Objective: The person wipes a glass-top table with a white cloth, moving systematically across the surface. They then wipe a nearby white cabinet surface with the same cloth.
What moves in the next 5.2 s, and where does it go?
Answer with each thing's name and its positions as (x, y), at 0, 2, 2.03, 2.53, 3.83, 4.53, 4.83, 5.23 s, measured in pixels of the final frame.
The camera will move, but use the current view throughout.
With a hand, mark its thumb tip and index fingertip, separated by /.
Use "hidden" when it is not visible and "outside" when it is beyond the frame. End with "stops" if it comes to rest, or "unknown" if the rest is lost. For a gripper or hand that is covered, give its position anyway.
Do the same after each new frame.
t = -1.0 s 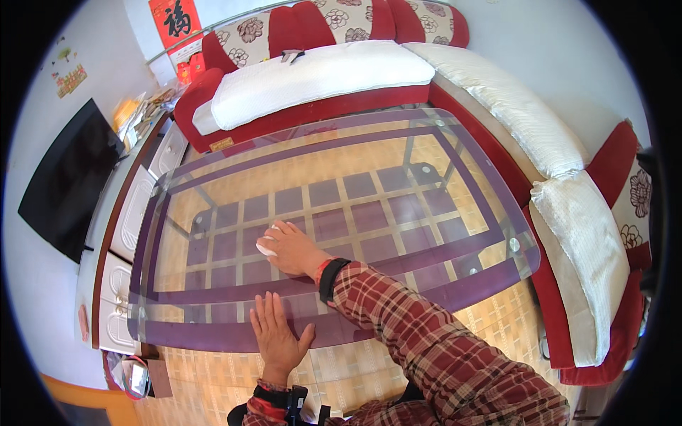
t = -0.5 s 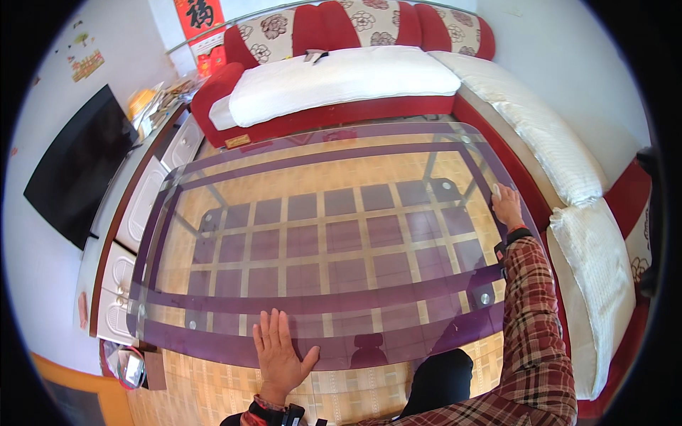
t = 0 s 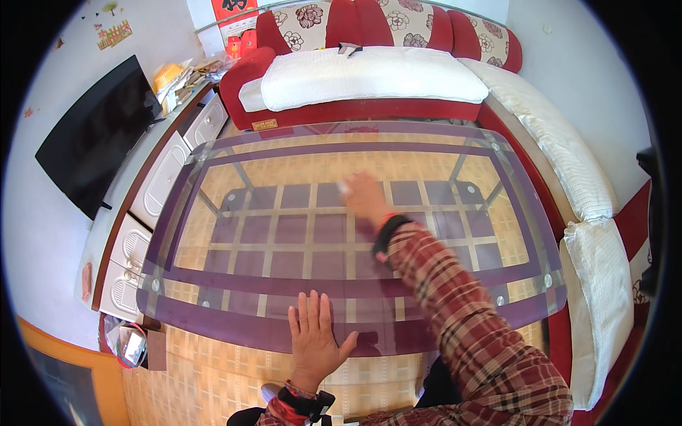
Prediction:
white cloth: (347, 189) (537, 229) (538, 232) (323, 225) (304, 400) (392, 341) (440, 301) (311, 318)
left hand: (353, 335)/(322, 296) (354, 331)/(321, 295) (354, 330)/(321, 295) (317, 341)/(287, 312) (279, 363)/(281, 356) (297, 386)/(279, 366) (249, 380)/(241, 371) (219, 383)/(215, 376)
right hand: (344, 196)/(346, 182) (524, 229)/(526, 215) (532, 236)/(535, 223) (322, 231)/(324, 218) (299, 385)/(280, 377) (411, 314)/(387, 301) (444, 292)/(446, 271) (323, 313)/(318, 290)

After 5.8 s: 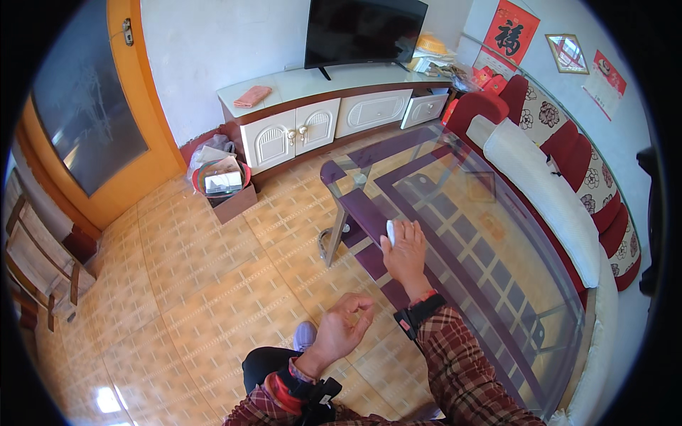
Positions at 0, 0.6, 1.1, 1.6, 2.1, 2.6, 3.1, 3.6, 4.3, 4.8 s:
white cloth: (393, 233) (364, 220) (440, 319) (505, 368) (484, 335) (467, 302) (478, 318) stops
left hand: (370, 312)/(370, 303) (371, 304)/(369, 297) (384, 298)/(381, 298) (392, 300)/(389, 299) (361, 299)/(358, 299) (379, 300)/(378, 300) (393, 305)/(391, 304) (380, 367)/(375, 360) (386, 391)/(384, 382) (375, 389)/(356, 355)
right hand: (384, 238)/(397, 221) (357, 234)/(366, 205) (433, 330)/(444, 306) (498, 371)/(512, 359) (473, 336)/(496, 327) (450, 306)/(477, 290) (519, 394)/(542, 388) (489, 407)/(504, 400) (415, 388)/(419, 378) (376, 397)/(379, 391)

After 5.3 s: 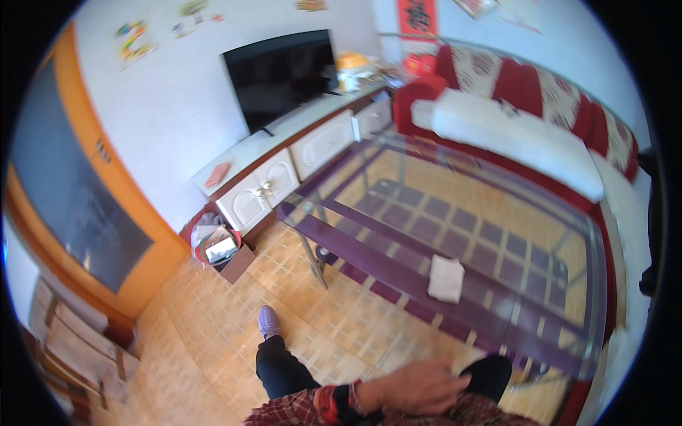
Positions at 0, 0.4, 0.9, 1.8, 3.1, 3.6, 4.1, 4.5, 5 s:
white cloth: (445, 279) (445, 279) (445, 279) (445, 279) (445, 279) (462, 279) (364, 214) (296, 199) (337, 232)
left hand: (445, 395)/(459, 381) (387, 337)/(390, 328) (352, 339)/(353, 329) (298, 303)/(306, 296) (293, 319)/(301, 313) (299, 301)/(308, 294) (282, 284)/(291, 275) (279, 279)/(285, 271) (287, 282)/(294, 275)
right hand: (382, 391)/(384, 384) (368, 388)/(372, 385) (342, 390)/(347, 389) (319, 343)/(325, 341) (339, 264)/(341, 260) (459, 278)/(473, 265) (363, 221)/(373, 207) (294, 207)/(300, 194) (336, 245)/(342, 228)

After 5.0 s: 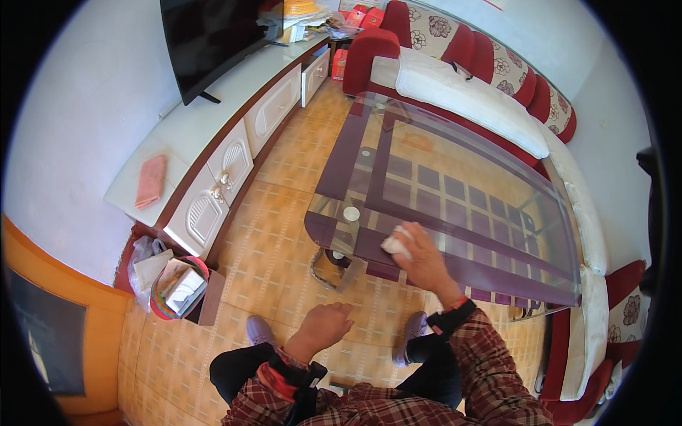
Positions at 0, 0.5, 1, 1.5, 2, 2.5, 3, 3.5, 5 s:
white cloth: (397, 243) (412, 220) (328, 178) (321, 175) (411, 224) (336, 219) (387, 143) (334, 217) (327, 230)
right hand: (397, 258)/(399, 235) (408, 230)/(416, 211) (327, 189)/(324, 170) (319, 186)/(317, 169) (410, 237)/(411, 217) (337, 235)/(332, 211) (385, 148)/(387, 137) (337, 231)/(328, 211) (324, 244)/(324, 222)

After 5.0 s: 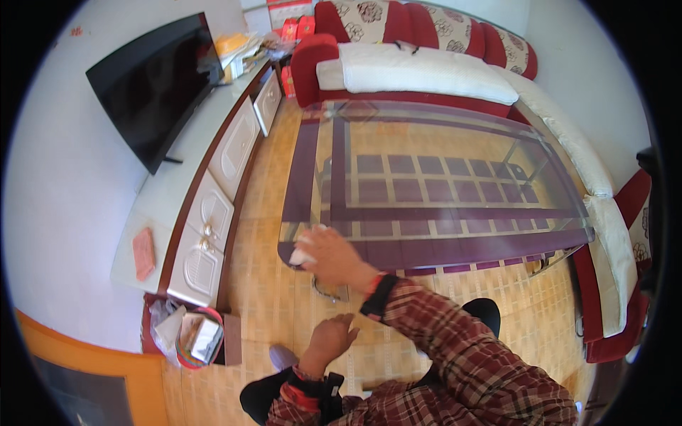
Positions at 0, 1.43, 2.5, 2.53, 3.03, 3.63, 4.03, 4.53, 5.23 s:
white cloth: (303, 253) (301, 247) (340, 220) (339, 221) (294, 208) (377, 237) (393, 234) (307, 234) (309, 232)
left hand: (357, 331)/(353, 316) (362, 329)/(357, 324) (354, 334)/(350, 329) (355, 335)/(350, 329) (348, 340)/(340, 332) (350, 338)/(344, 327) (354, 339)/(349, 326) (346, 330)/(340, 317) (316, 245)/(296, 227)
right hand: (306, 266)/(299, 246) (298, 258)/(297, 233) (350, 208)/(353, 191) (345, 212)/(346, 194) (292, 221)/(291, 197) (378, 249)/(375, 224) (389, 243)/(396, 219) (308, 231)/(315, 206) (383, 244)/(382, 242)

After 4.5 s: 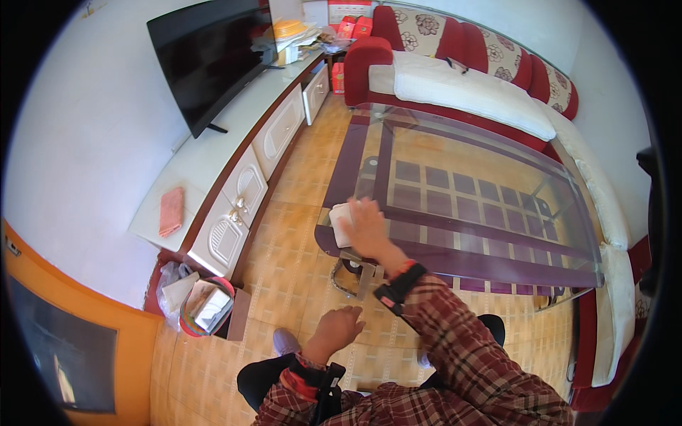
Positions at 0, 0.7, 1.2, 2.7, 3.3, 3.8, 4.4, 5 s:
white cloth: (344, 224) (346, 221) (348, 221) (360, 228) (388, 234) (332, 226) (393, 235) (339, 182)
left hand: (362, 324)/(359, 310) (351, 235)/(335, 215) (313, 223)/(317, 224) (372, 243)/(371, 221) (399, 247)/(391, 219) (341, 237)/(339, 215) (399, 252)/(397, 223) (352, 194)/(343, 173)
right hand: (346, 221)/(357, 198) (416, 246)/(415, 244) (383, 260)/(382, 241) (417, 236)/(417, 229) (443, 235)/(443, 229) (451, 235)/(450, 229) (447, 235)/(447, 229) (474, 230)/(474, 224)

